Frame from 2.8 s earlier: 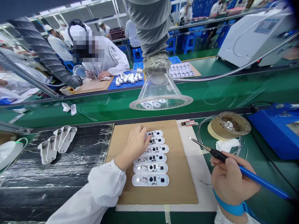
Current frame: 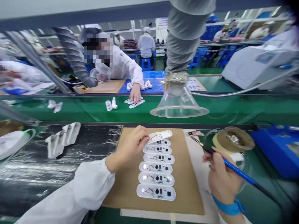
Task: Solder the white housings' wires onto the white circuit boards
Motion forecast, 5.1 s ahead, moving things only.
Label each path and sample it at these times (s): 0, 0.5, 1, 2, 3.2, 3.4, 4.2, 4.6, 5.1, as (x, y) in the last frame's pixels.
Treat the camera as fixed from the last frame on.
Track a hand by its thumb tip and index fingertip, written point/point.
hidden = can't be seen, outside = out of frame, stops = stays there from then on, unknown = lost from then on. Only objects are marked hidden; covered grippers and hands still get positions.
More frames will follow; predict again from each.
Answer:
blue soldering iron: (230, 166) (207, 152) (206, 154) (213, 157) (222, 152) (228, 145) (206, 145) stops
white housing with wires: (158, 136) (184, 154) (184, 153) (185, 154) (175, 139) (170, 129) stops
left hand: (147, 136)/(147, 141) (174, 153)/(175, 155) (172, 147)/(173, 152) (175, 152)/(179, 151) (166, 139)/(161, 145) (163, 133)/(163, 137) (165, 139)/(167, 142) stops
right hand: (215, 152)/(212, 149) (197, 144)/(197, 140) (196, 144)/(194, 140) (199, 146)/(200, 141) (211, 144)/(210, 139) (217, 139)/(215, 138) (193, 140)/(192, 143) stops

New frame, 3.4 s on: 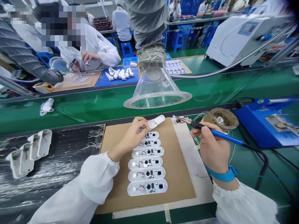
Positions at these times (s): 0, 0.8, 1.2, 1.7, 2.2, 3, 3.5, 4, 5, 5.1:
blue soldering iron: (213, 131) (193, 133) (191, 134) (192, 133) (190, 133) stops
left hand: (148, 128)/(148, 132) (152, 133)/(154, 136) stops
right hand: (203, 127)/(201, 124) (179, 130)/(179, 132) (178, 131)/(179, 133) (180, 131)/(179, 132) (178, 131)/(178, 132) stops

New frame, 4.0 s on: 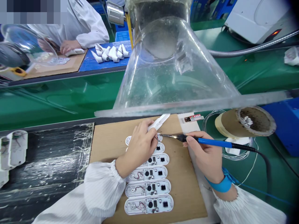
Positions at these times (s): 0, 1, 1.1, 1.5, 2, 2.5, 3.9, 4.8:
blue soldering iron: (205, 141) (207, 142) (206, 142) (212, 142) (214, 142) (212, 143) (206, 143) (210, 143)
right hand: (187, 136)/(186, 138) (188, 137)/(188, 138) (188, 138)/(188, 138) (193, 136)/(192, 138) (195, 136)/(194, 137) (194, 136)/(193, 137) (187, 139)/(187, 140) (191, 137)/(190, 139)

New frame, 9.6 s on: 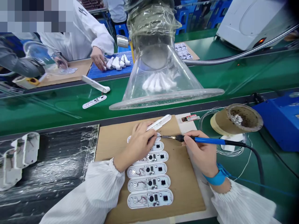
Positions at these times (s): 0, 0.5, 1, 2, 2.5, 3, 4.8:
blue soldering iron: (202, 140) (200, 140) (204, 139) (217, 137) (220, 138) (225, 139) hidden
white housing with wires: (158, 124) (157, 124) (157, 124) (157, 127) (157, 129) (160, 131) (83, 93)
white housing with wires: (31, 148) (31, 148) (31, 148) (31, 148) (31, 148) (31, 148) (94, 141)
bunch of white housings: (11, 164) (11, 164) (11, 164) (11, 164) (11, 164) (11, 164) (74, 149)
left hand: (154, 135)/(156, 139) (154, 135)/(156, 139) (154, 135)/(156, 139) (154, 135)/(156, 139) (153, 135)/(155, 139) (149, 137)/(156, 136) (85, 156)/(84, 142)
right hand: (184, 136)/(184, 137) (183, 137)/(182, 138) (187, 135)/(187, 136) (200, 130)/(200, 132) (203, 130)/(201, 132) (206, 130)/(204, 132) unknown

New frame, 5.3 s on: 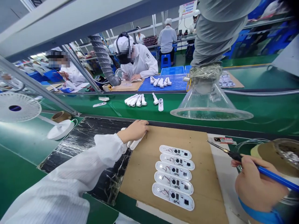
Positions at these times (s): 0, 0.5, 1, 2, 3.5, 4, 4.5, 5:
blue soldering iron: (262, 170) (256, 165) (249, 158) (273, 169) (240, 166) (242, 166) (239, 164) (245, 165)
white housing with wires: (137, 141) (198, 133) (216, 149) (200, 139) (196, 132) stops
left hand: (144, 130)/(148, 132) (174, 133)/(173, 136) (194, 149)/(197, 152) (183, 147)/(185, 151) (185, 147)/(186, 150) stops
right hand: (241, 155)/(242, 156) (237, 149)/(232, 142) (228, 146)/(226, 139) (253, 156)/(246, 147) (220, 159)/(216, 156) (222, 158)/(218, 156) (220, 157)/(216, 154) (225, 156)/(221, 155)

